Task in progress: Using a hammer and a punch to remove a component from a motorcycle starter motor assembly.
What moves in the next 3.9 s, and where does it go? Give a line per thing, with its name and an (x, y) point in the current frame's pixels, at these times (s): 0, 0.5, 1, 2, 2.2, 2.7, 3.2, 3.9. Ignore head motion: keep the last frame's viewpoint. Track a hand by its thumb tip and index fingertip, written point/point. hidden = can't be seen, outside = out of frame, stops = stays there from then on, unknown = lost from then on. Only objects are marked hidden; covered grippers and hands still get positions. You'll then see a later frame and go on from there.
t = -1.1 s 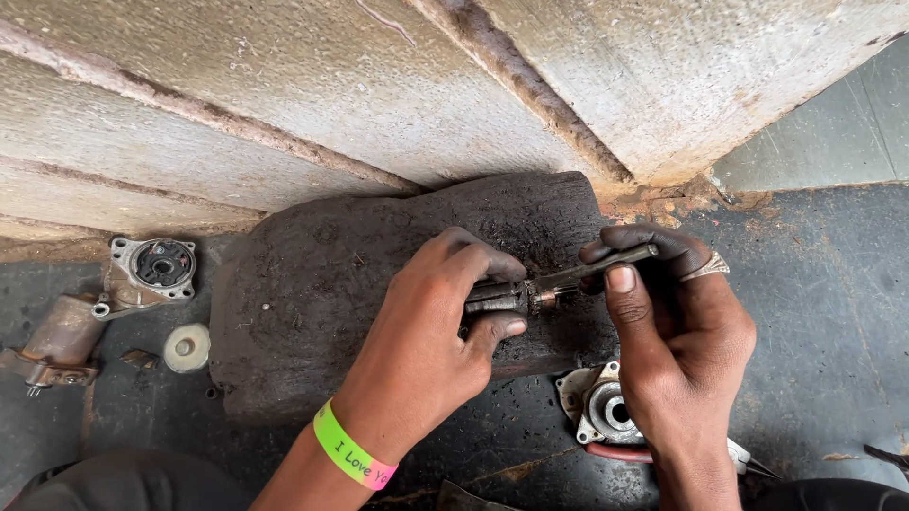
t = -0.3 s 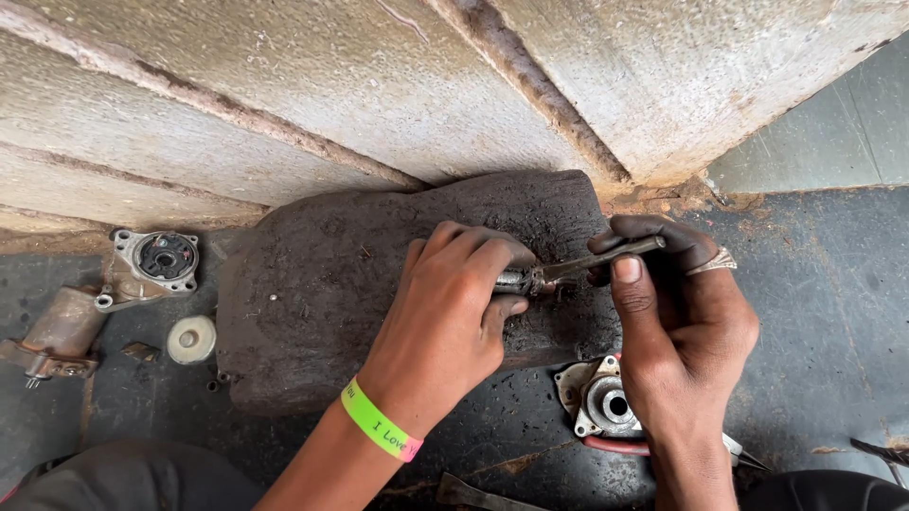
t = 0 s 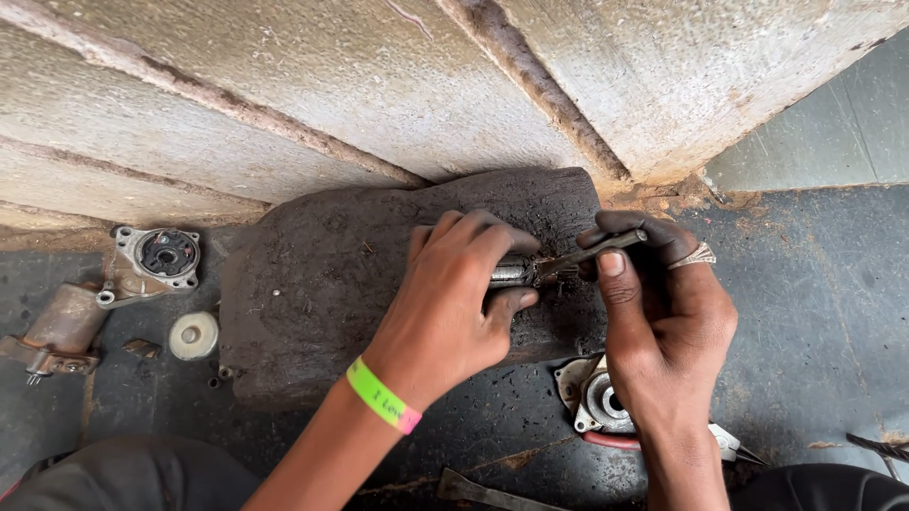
steel punch: (594, 251) (567, 256) (549, 250) (543, 255) (545, 254) (546, 255) (545, 255) (552, 251)
ball-peen hammer with metal handle: hidden hidden (654, 371) (764, 387) outside outside outside outside
starter motor armature: (517, 273) (520, 281) (524, 291) stops
left hand: (524, 304)/(526, 248) (556, 290)/(566, 243) (536, 270)/(560, 245) (518, 268)/(550, 243) (522, 269)/(555, 243) (520, 268)/(558, 246) (515, 270)/(552, 240) (525, 265)/(557, 241)
right hand: (607, 254)/(613, 224) (592, 257)/(594, 224) (649, 255)/(651, 251) (732, 283)/(721, 353) outside/(870, 312) outside/(777, 304) outside/(864, 350) (865, 275)/(796, 343)

